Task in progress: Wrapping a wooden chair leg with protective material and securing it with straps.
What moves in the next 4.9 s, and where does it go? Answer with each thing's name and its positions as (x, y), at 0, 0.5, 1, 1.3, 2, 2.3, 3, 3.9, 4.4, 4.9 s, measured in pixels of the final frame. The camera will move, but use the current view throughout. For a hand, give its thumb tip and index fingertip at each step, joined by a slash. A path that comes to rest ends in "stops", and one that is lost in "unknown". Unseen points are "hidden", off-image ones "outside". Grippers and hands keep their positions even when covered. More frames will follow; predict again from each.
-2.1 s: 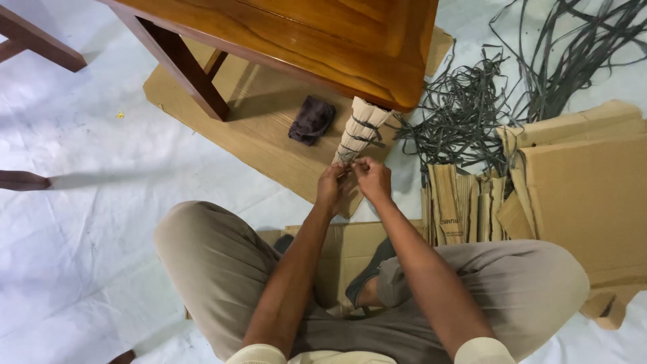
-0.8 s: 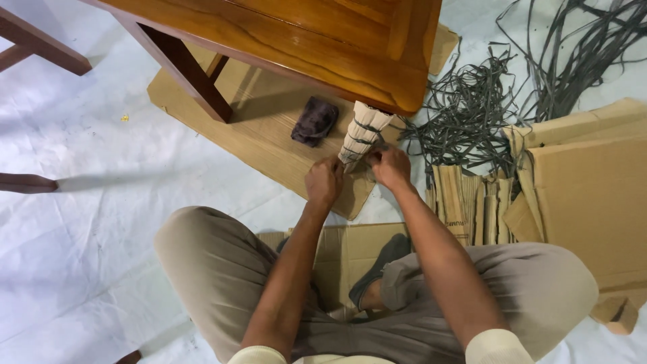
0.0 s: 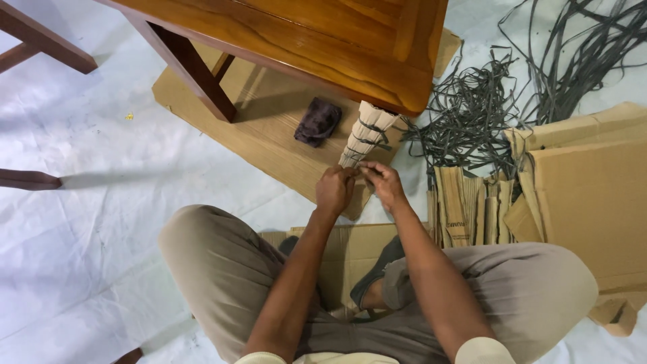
left hand: (352, 178)/(356, 173) (350, 163)/(350, 168) (353, 161)/(349, 163) (353, 160)/(348, 166) (352, 161)/(349, 162) (350, 162)/(350, 160) (352, 164)/(351, 163) (343, 159)/(345, 160) (362, 182)/(364, 171) (357, 174)/(357, 164)
right hand: (364, 170)/(360, 165) (360, 169)/(360, 163) (359, 167)/(361, 162) (360, 168)/(361, 166) (360, 167)/(359, 162) (357, 166)/(357, 163) (360, 168)/(357, 165) (366, 169)/(371, 169) (367, 182)/(367, 179) (431, 145)/(435, 141)

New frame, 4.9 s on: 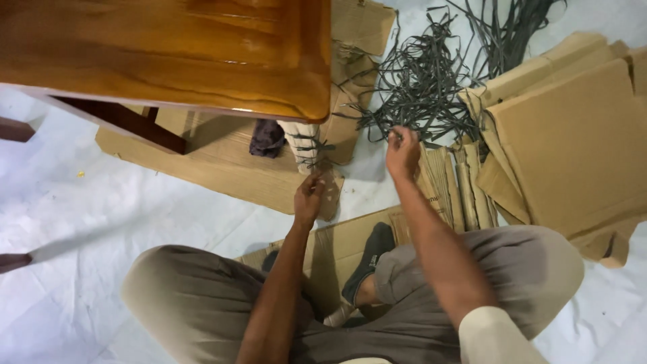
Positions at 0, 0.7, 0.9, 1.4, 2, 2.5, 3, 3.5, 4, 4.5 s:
short black strap: (394, 132) (378, 122) (385, 127) (393, 145) (336, 208) (324, 204) (321, 191) (334, 201) (345, 203) (332, 195)
left hand: (323, 182)/(322, 172) (331, 189)/(333, 180) (327, 190)/(329, 182) (330, 199)/(332, 190) (324, 207)/(329, 204) (299, 199)/(304, 201) (289, 186)/(291, 177) (292, 176)/(294, 168) (301, 180)/(303, 169) (299, 172)/(304, 167)
right hand: (390, 134)/(394, 129) (390, 120)/(384, 113) (404, 121)/(402, 116) (403, 144)/(401, 137) (340, 209)/(338, 208) (345, 210)/(347, 213) (341, 171)/(339, 171) (320, 187)/(316, 167) (346, 163)/(339, 161) (340, 157)/(327, 154)

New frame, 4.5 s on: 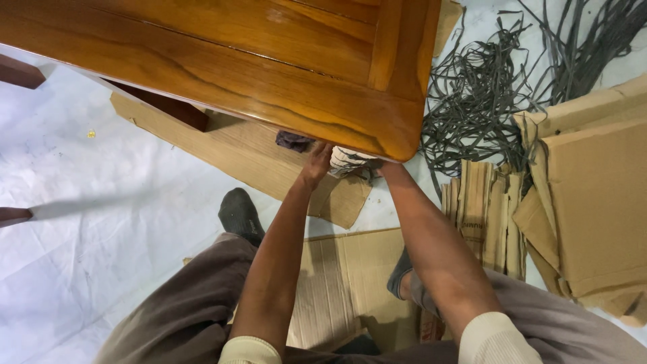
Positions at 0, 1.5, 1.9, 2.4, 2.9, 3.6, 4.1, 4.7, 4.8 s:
short black strap: (362, 174) (345, 171) (344, 174) (348, 178) (341, 186) (341, 185) (337, 180) (333, 185) (333, 185)
left hand: (332, 143)/(336, 139) (329, 178)/(328, 177) (325, 181)/(324, 167) (326, 187)/(327, 173) (334, 186)/(336, 188) (338, 189)/(338, 189) (336, 191)/(338, 189) (329, 187)/(328, 187) (331, 184)/(330, 186)
right hand: (380, 135)/(366, 129) (355, 184)/(354, 188) (346, 190)/(345, 192) (354, 192)/(354, 189) (340, 199)/(343, 198) (352, 193)/(351, 188) (335, 183)/(340, 182) (337, 192)/(335, 186) (337, 191)/(337, 187)

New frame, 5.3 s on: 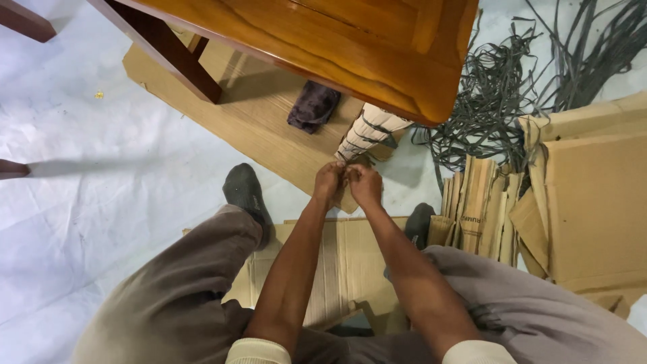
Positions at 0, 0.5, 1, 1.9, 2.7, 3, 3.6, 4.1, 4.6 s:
left hand: (341, 164)/(345, 165) (342, 174)/(346, 166) (342, 170)/(339, 170) (333, 156)/(329, 157) (343, 174)/(347, 168) (344, 174)/(344, 172) (341, 160)/(341, 166) stops
right hand: (351, 168)/(349, 168) (349, 170)/(351, 167) (354, 173)/(355, 171) (366, 159)/(373, 158) (356, 169)/(353, 166) (354, 171)/(350, 164) (351, 168)/(352, 165) stops

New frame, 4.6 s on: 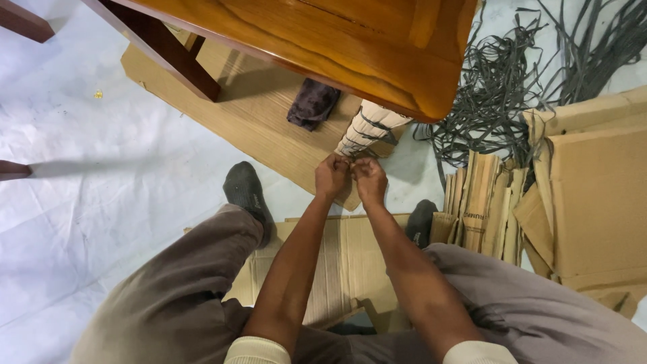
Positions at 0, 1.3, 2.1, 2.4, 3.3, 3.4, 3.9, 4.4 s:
short black strap: (351, 156) (350, 159) (350, 157) (348, 157) (348, 158) (348, 154) (349, 140) (349, 140)
left hand: (345, 161)/(344, 161) (344, 166)/(345, 161) (341, 159)/(341, 158) (340, 159)/(340, 159) (348, 159)/(350, 163) (347, 155)/(345, 158) (234, 60)/(237, 60) (264, 110)/(262, 117)
right hand: (354, 165)/(357, 163) (351, 166)/(351, 166) (359, 167)/(364, 168) (357, 172)/(361, 171) (354, 177)/(356, 177) (352, 182)/(354, 182) (391, 142)/(393, 145) (397, 134)/(404, 136)

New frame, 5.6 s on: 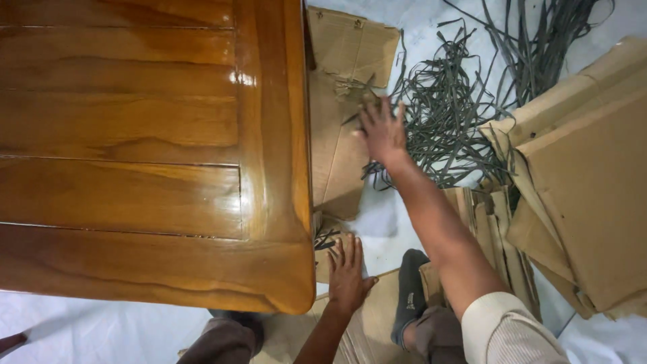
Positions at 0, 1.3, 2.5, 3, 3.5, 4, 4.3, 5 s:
glossy wooden chair: (162, 157) (196, 95) (193, 87) (141, 60) (134, 44) (171, 38) (190, 42) (192, 33)
large flat cardboard sheet: (334, 142) (334, 142) (188, 197) (147, 175) (128, 180) (136, 212) (130, 243) (209, 156)
tangled pile of black straps: (440, 116) (414, 179) stops
left hand: (376, 280)/(355, 239) (73, 232)/(99, 224) outside outside outside outside (46, 257)/(40, 238) (142, 251)/(146, 250)
right hand: (353, 135)/(356, 108) (353, 244)/(346, 173) (257, 236)/(274, 158) (211, 76)/outside outside outside (186, 86)/outside (128, 122)/(164, 33)

